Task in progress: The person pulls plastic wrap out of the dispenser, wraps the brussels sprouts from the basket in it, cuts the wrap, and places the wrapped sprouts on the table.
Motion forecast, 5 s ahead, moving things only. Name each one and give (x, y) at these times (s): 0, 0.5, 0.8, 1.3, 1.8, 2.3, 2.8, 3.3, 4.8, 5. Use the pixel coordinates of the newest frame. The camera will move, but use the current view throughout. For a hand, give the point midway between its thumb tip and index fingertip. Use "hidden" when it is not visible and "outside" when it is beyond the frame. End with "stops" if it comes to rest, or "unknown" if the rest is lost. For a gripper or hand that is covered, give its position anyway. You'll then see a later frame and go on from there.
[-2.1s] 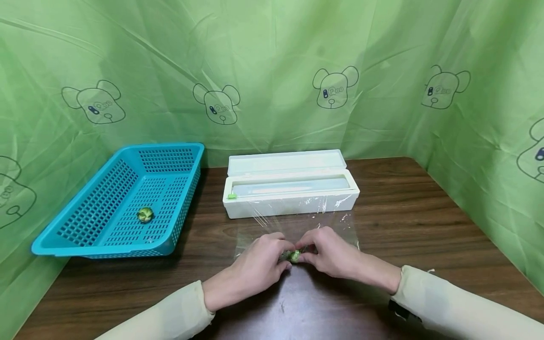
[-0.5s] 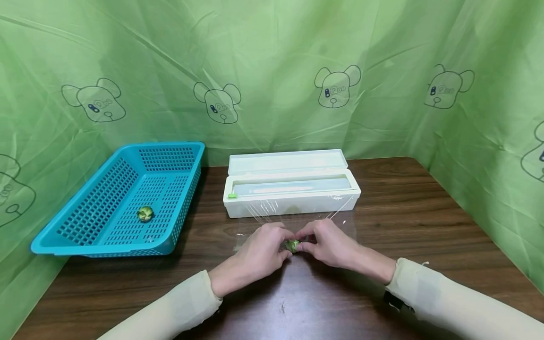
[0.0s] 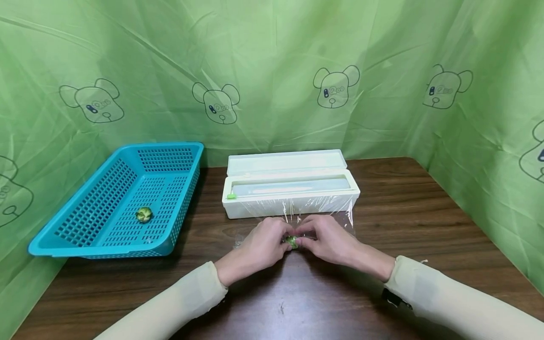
brussels sprout: (292, 243) (293, 240) (292, 236) (291, 233) stops
sheet of clear plastic wrap: (294, 221) (294, 219) (293, 218) (293, 218) (294, 217) (292, 215) (293, 216) (293, 215) (282, 223) (282, 223)
left hand: (292, 245) (292, 240) (291, 237) (288, 239) (287, 233) (288, 231) (287, 230) (289, 231) (237, 195) (235, 196)
right hand: (293, 241) (294, 243) (292, 238) (292, 233) (292, 235) (290, 227) (291, 228) (291, 232) (231, 192) (229, 192)

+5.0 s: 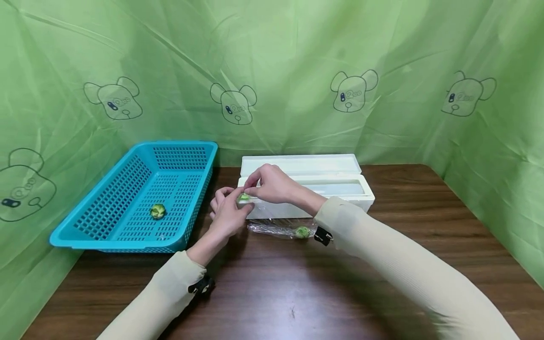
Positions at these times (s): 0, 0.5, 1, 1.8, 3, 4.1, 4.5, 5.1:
green slide cutter: (245, 197) (245, 196) (245, 197) hidden hidden (255, 198) stops
right hand: (243, 192) (245, 194) (252, 195) (238, 200) (241, 200) (254, 199) stops

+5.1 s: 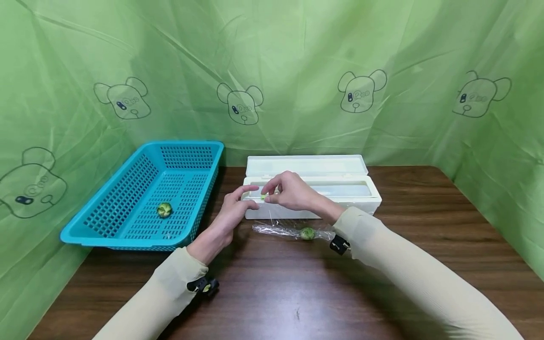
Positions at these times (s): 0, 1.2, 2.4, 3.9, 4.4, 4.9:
green slide cutter: (264, 196) (264, 197) (309, 197) (345, 197) stops
right hand: (262, 199) (264, 199) (309, 198) (346, 197) stops

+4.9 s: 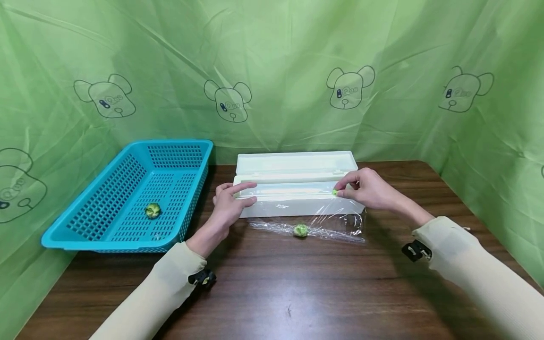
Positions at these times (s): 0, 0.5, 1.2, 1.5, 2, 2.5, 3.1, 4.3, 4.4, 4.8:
green slide cutter: (336, 193) (342, 194) (363, 193) stops
left hand: (253, 192) (252, 195) (252, 196) (250, 192) (240, 198) (242, 208) (249, 205) (249, 223) (249, 226) (252, 230)
right hand: (337, 193) (346, 194) (365, 194) (374, 196) (360, 211) (355, 207) (358, 205) (362, 227) (362, 228) (360, 231)

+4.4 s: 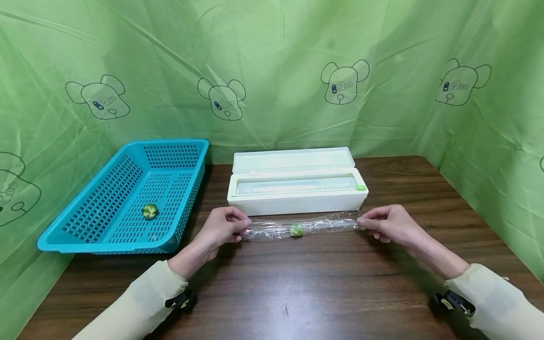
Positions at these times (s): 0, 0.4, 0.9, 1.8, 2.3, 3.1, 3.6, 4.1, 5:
brussels sprout: (297, 230) (297, 230) (297, 230) (298, 230) (298, 230) (296, 238) (290, 242) (286, 244) (290, 249)
sheet of clear plastic wrap: (301, 227) (301, 227) (302, 228) (298, 230) (298, 230) (296, 238) (294, 245) (293, 251) (295, 260)
left hand: (247, 224) (249, 228) (255, 224) (291, 230) (290, 238) (286, 241) (279, 242) (278, 239) (291, 251)
right hand: (360, 223) (358, 227) (363, 220) (303, 231) (302, 234) (304, 247) (298, 253) (298, 256) (304, 282)

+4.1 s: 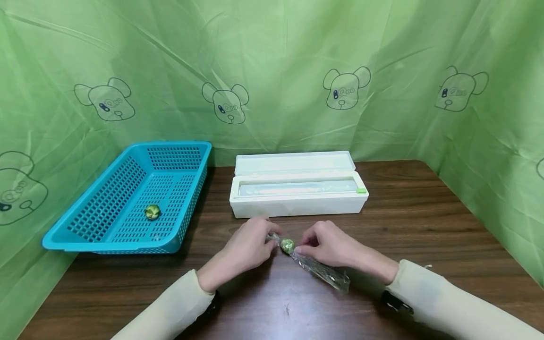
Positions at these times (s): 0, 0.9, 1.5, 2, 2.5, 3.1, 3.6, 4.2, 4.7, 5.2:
brussels sprout: (287, 246) (290, 251) (291, 258) (290, 261) (290, 263) (290, 263) (289, 265) (289, 266) (290, 264) (288, 260)
sheet of clear plastic wrap: (294, 252) (295, 261) (293, 252) (288, 246) stops
left hand: (279, 241) (291, 252) (294, 261) (291, 252) (279, 245) (294, 262) (291, 264) (292, 264) (290, 262) (285, 254)
right hand: (299, 257) (305, 283) (295, 258) (286, 247) (284, 251) (286, 251) (288, 246) (286, 244) (284, 236) (289, 238)

